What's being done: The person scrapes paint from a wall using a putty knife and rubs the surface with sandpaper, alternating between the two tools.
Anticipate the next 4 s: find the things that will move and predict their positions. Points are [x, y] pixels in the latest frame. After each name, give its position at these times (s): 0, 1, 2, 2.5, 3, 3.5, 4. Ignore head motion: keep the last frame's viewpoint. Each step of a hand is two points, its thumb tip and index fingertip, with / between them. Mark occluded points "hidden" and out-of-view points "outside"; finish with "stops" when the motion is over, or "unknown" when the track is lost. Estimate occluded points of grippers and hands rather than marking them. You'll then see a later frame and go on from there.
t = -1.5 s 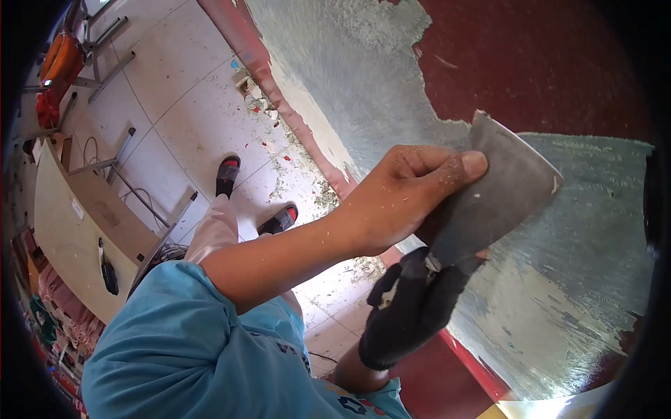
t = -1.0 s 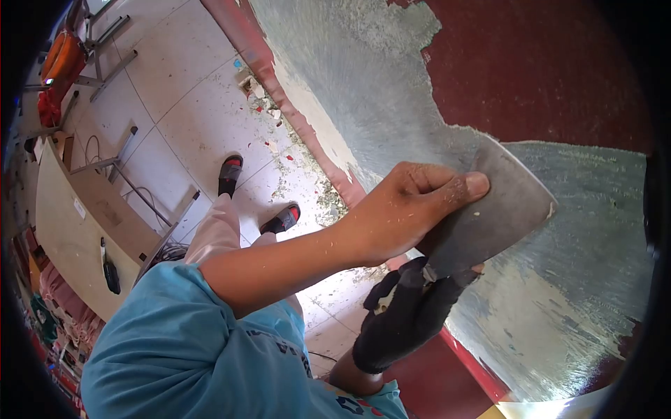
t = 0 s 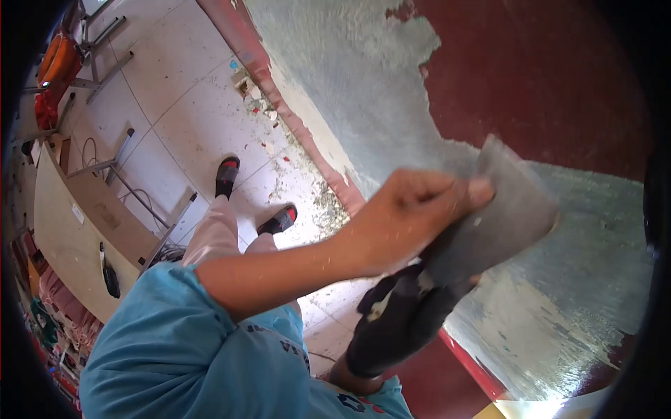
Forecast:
metal putty knife: [463, 247] [458, 265] [483, 263] [419, 212] [331, 293] [363, 319] [412, 344]
reddish-brown sandpaper piece: [434, 246] [428, 269] [452, 262] [394, 210] [294, 239] [328, 259] [404, 330]
left hand: [494, 179]/[481, 232] [490, 210]/[474, 241] [511, 203]/[490, 232] [424, 150]/[430, 175] [323, 207]/[322, 213] [359, 243]/[352, 242] [426, 322]/[421, 318]
right hand: [409, 282]/[460, 259] [405, 290]/[462, 267] [430, 292]/[489, 266] [381, 278]/[386, 263] [316, 321]/[340, 291] [345, 342]/[363, 317] [392, 358]/[410, 347]

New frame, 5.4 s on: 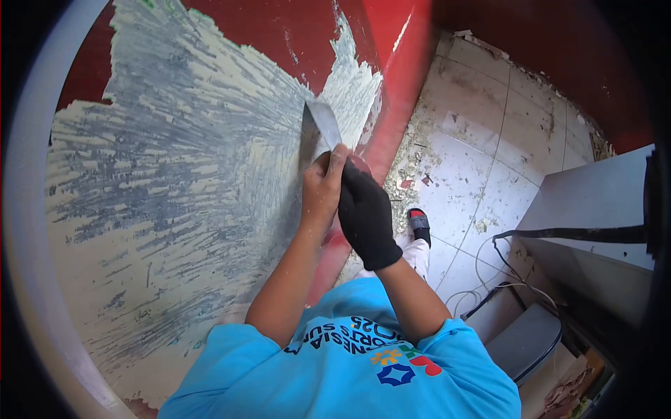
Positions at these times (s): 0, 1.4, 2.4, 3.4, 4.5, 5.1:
reddish-brown sandpaper piece: [356, 166] [310, 197] [312, 153] hidden [322, 156] [318, 158]
left hand: [338, 148]/[349, 159] [323, 206]/[324, 197] [339, 141]/[335, 156] [331, 133]/[328, 154] [330, 140]/[321, 158] [327, 145]/[320, 162]
right hand: [342, 181]/[340, 159] [341, 200]/[345, 171] [338, 184]/[337, 157] [350, 191]/[339, 166] [346, 177]/[346, 157] [339, 199]/[339, 177]

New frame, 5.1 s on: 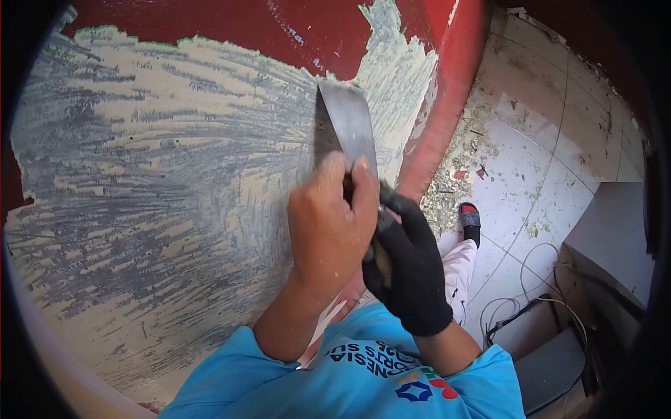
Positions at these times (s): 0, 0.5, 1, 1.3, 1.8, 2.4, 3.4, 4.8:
metal putty knife: [363, 151] [361, 153] [344, 159] [330, 173] [314, 154] [289, 204] [263, 213] [120, 235]
reddish-brown sandpaper piece: [347, 186] [346, 190] [323, 200] [310, 216] [289, 201] [268, 248] [247, 264] hidden
left hand: [361, 168]/[351, 191] [362, 168]/[349, 193] [340, 176]/[327, 208] [331, 186]/[321, 216] [307, 187]/[294, 220] [283, 217]/[280, 248] [255, 237]/[260, 267] [98, 287]/[139, 315]
right hand: [374, 243]/[378, 211] [380, 231]/[374, 207] [363, 238]/[357, 211] [357, 246]/[352, 217] [332, 249]/[332, 219] [317, 271]/[319, 234] [302, 284]/[304, 240] [213, 356]/[217, 231]

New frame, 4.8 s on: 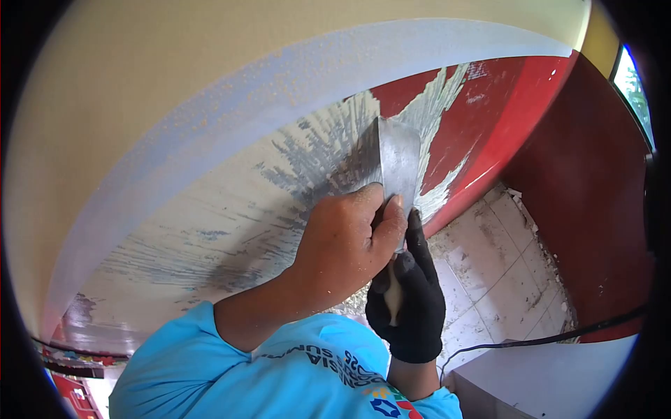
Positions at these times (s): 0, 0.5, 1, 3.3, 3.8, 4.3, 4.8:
metal putty knife: [402, 199] [406, 189] [405, 179] [436, 175] [447, 165] [443, 166] [447, 155]
left hand: [396, 208]/[371, 230] [405, 203]/[382, 226] [404, 189]/[377, 212] [442, 178]/[419, 193] [449, 172]/[426, 186] stops
right hand: [386, 268]/[397, 223] [396, 264]/[408, 225] [382, 255]/[389, 228] [416, 248]/[435, 209] [433, 239]/[441, 194] [452, 222]/[429, 202] [455, 217]/[440, 194]

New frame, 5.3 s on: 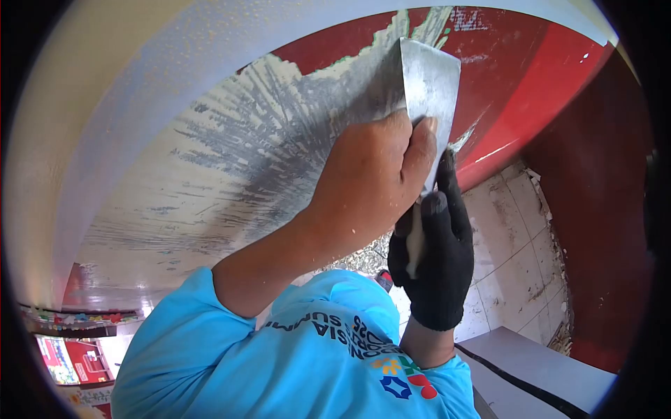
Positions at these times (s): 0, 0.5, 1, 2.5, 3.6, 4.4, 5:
metal putty knife: [433, 124] [444, 117] [439, 116] [307, 218] [246, 246] [253, 245] [237, 234]
reddish-brown sandpaper piece: hidden hidden hidden [306, 253] [258, 265] [256, 276] hidden
left hand: [428, 137]/[405, 160] [439, 132]/[415, 156] [435, 130]/[412, 151] [272, 224]/[303, 207] [220, 255]/[251, 237] [218, 252]/[253, 236] [211, 243]/[244, 256]
right hand: [433, 202]/[432, 165] [442, 197]/[436, 162] [444, 191]/[434, 156] [339, 263]/[327, 212] [288, 274]/[265, 243] [290, 278]/[272, 239] [273, 277]/[267, 231]

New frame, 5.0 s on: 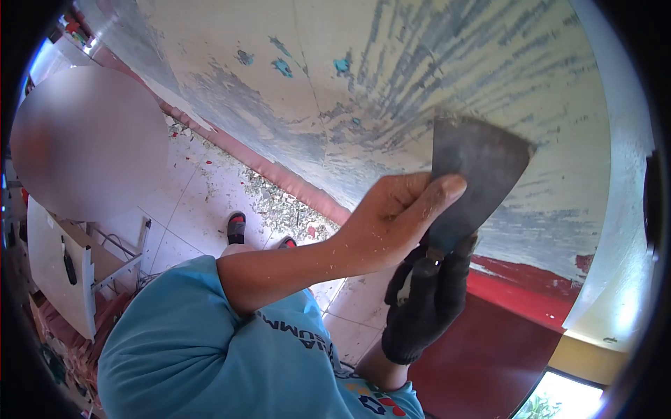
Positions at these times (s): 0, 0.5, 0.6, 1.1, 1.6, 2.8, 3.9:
metal putty knife: [459, 209] [467, 212] [471, 230] [490, 222] [406, 207] [198, 234] [171, 85]
reddish-brown sandpaper piece: hidden hidden hidden hidden hidden [176, 239] [108, 93]
left hand: [449, 186]/[439, 228] [464, 197]/[447, 232] [473, 206]/[447, 240] [497, 208]/[456, 237] [402, 193]/[378, 214] [166, 217]/[174, 216] [106, 98]/[128, 97]
right hand: [423, 264]/[457, 227] [432, 267]/[468, 232] [436, 272]/[465, 237] [449, 264]/[470, 230] [368, 244]/[391, 223] [215, 263]/[208, 236] [138, 177]/[193, 90]

